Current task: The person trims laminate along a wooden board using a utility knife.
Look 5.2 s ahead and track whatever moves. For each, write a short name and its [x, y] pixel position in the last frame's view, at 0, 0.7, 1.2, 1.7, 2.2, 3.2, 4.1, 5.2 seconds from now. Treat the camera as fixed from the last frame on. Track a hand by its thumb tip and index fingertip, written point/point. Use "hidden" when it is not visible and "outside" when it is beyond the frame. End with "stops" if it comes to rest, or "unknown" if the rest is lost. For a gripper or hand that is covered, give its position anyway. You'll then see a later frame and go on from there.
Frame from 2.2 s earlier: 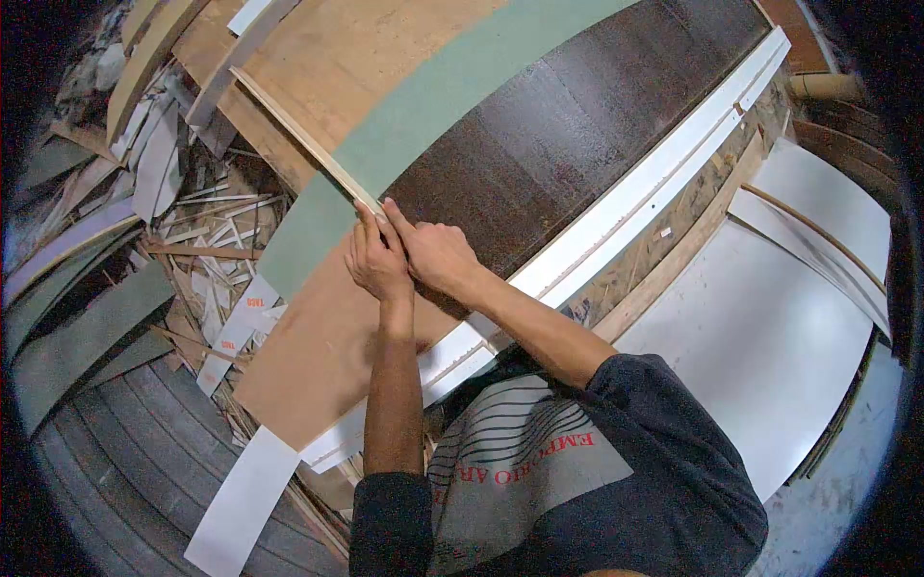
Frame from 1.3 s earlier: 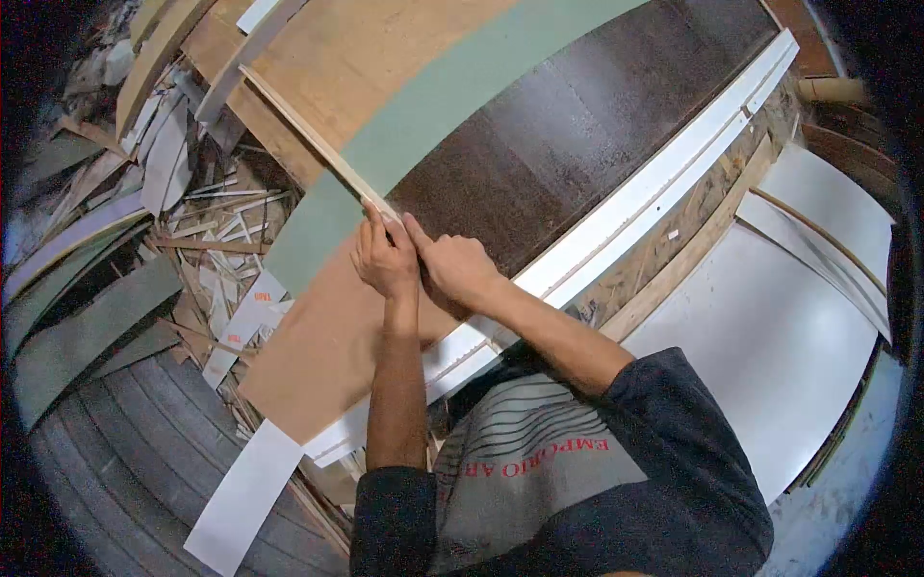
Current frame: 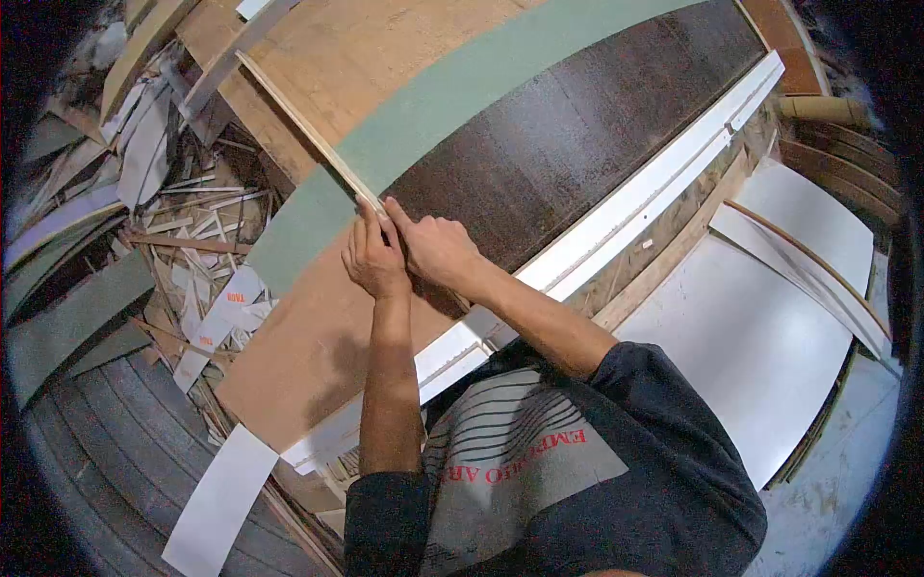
orange utility knife: hidden [418, 225] [431, 214] [443, 204] [456, 193] [372, 170] [378, 175] [383, 178]
left hand: [384, 214]/[361, 197] [382, 216]/[361, 197] [384, 216]/[362, 197] [384, 218]/[360, 196] [383, 221]/[360, 201] [404, 225]/[369, 212] [418, 241]/[377, 224] [431, 253]/[389, 234]
right hand: [408, 237]/[401, 200] [448, 277]/[429, 219] [406, 249]/[397, 201] [469, 306]/[456, 262] [487, 222]/[481, 199] [385, 190]/[395, 175] [405, 192]/[402, 176] [412, 196]/[402, 181]

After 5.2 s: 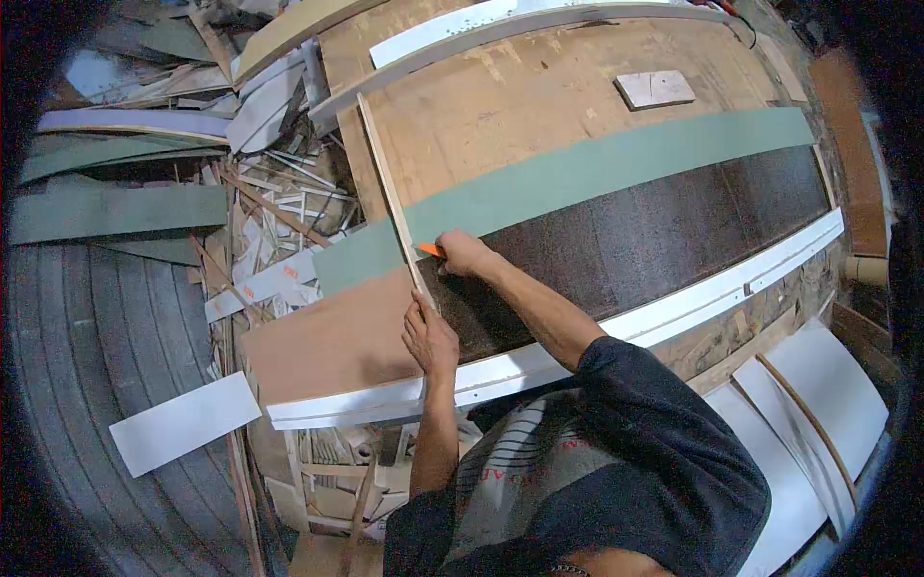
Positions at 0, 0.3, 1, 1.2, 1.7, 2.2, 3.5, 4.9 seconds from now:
orange utility knife: [429, 248] [430, 249] [448, 288] [448, 298] [446, 322] [452, 323] [453, 326] [444, 324]
left hand: [439, 316]/[414, 291] [437, 315]/[415, 294] [419, 293]/[403, 280] [411, 255]/[390, 243] [412, 258]/[400, 242] [412, 259]/[401, 244] [412, 259]/[403, 246] [414, 260]/[408, 252]
right hand: [444, 270]/[442, 255] [446, 278]/[442, 257] [467, 308]/[463, 291] [460, 332]/[449, 297] [438, 343]/[446, 303] [447, 339]/[448, 304] [453, 341]/[454, 303] [441, 340]/[446, 304]

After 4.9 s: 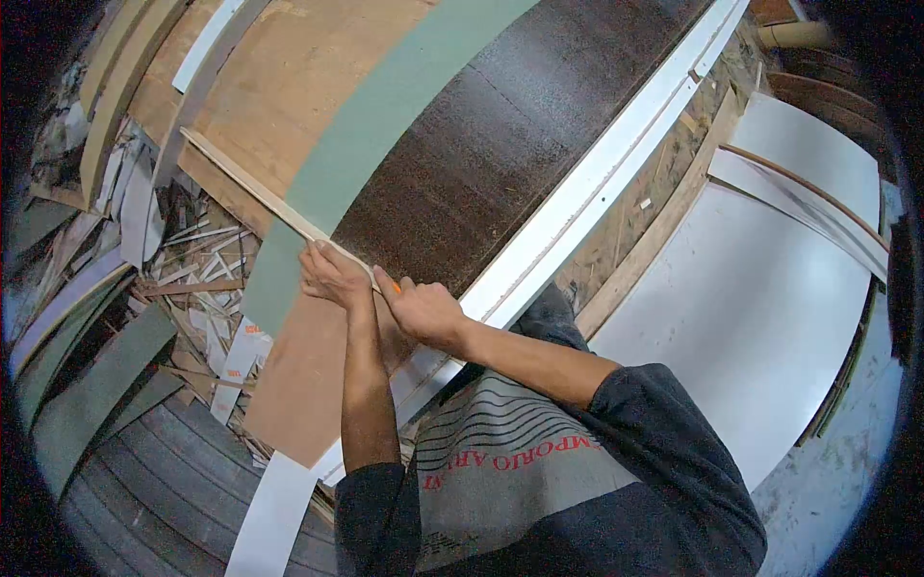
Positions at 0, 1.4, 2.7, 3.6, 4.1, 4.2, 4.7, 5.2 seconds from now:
right hand: [404, 305]/[384, 264] [421, 310]/[395, 263] [407, 313]/[389, 281] [417, 308]/[391, 266] [404, 309]/[384, 267] [399, 308]/[381, 267] [406, 315]/[381, 266] [416, 322]/[388, 270]

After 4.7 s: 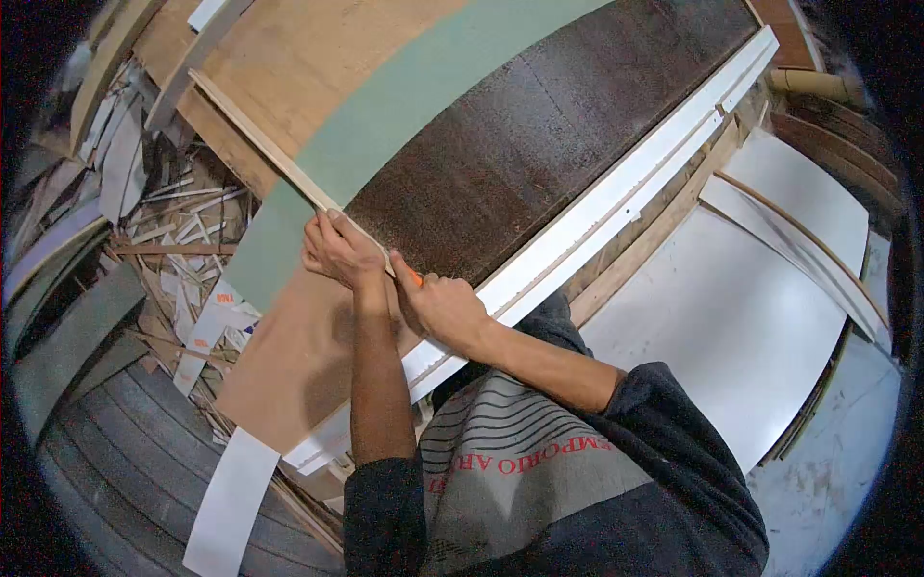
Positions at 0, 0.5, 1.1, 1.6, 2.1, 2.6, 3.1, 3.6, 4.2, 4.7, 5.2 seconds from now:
orange utility knife: [416, 278] hidden hidden hidden hidden hidden hidden [474, 291] [584, 242] [609, 118] [414, 114]
left hand: [334, 212]/[323, 208] [336, 213]/[324, 210] [335, 219]/[321, 213] [337, 214]/[328, 209] [336, 214]/[326, 208] [345, 212]/[321, 208] [341, 214]/[324, 211] [347, 216]/[327, 210] [345, 216]/[319, 209] [346, 211]/[327, 207] [374, 234]/[332, 237]
right hand: [420, 301]/[401, 245] [430, 310]/[407, 252] [429, 305]/[407, 254] [461, 336]/[442, 286] [458, 326]/[437, 281] [481, 323]/[449, 283] [455, 338]/[440, 294] [489, 311]/[487, 289] [569, 259]/[583, 260] [605, 128]/[610, 132] [443, 120]/[422, 106]

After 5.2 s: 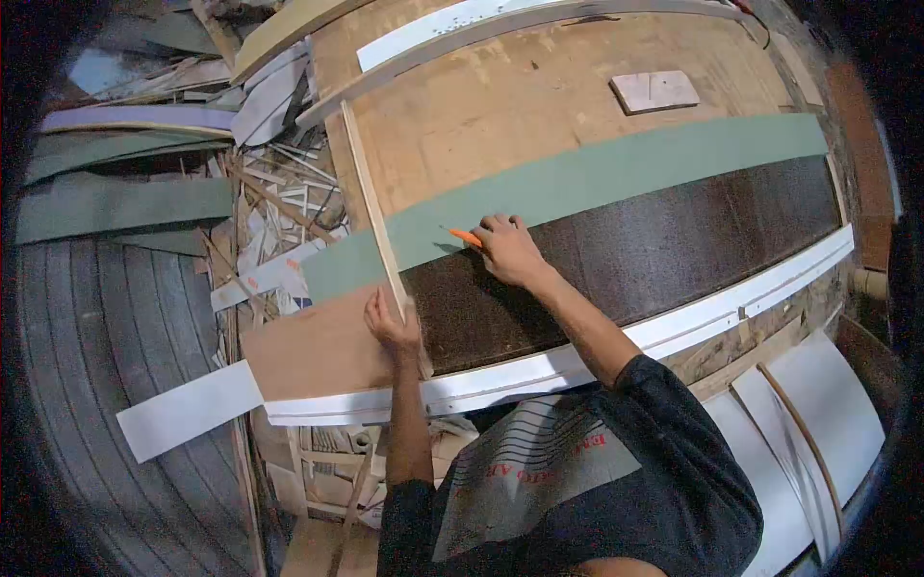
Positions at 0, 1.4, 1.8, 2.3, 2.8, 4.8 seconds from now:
orange utility knife: [466, 237] [452, 253] [451, 253] [423, 288] [420, 292] hidden
left hand: [407, 300]/[381, 287] [417, 330]/[388, 305] [417, 330]/[388, 305] [422, 319]/[388, 305] [427, 321]/[393, 305] [475, 346]/[470, 318]
right hand: [484, 250]/[475, 233] [469, 260]/[466, 251] [475, 256]/[468, 250] [444, 299]/[439, 283] [425, 308]/[438, 283] [570, 458]/[570, 455]

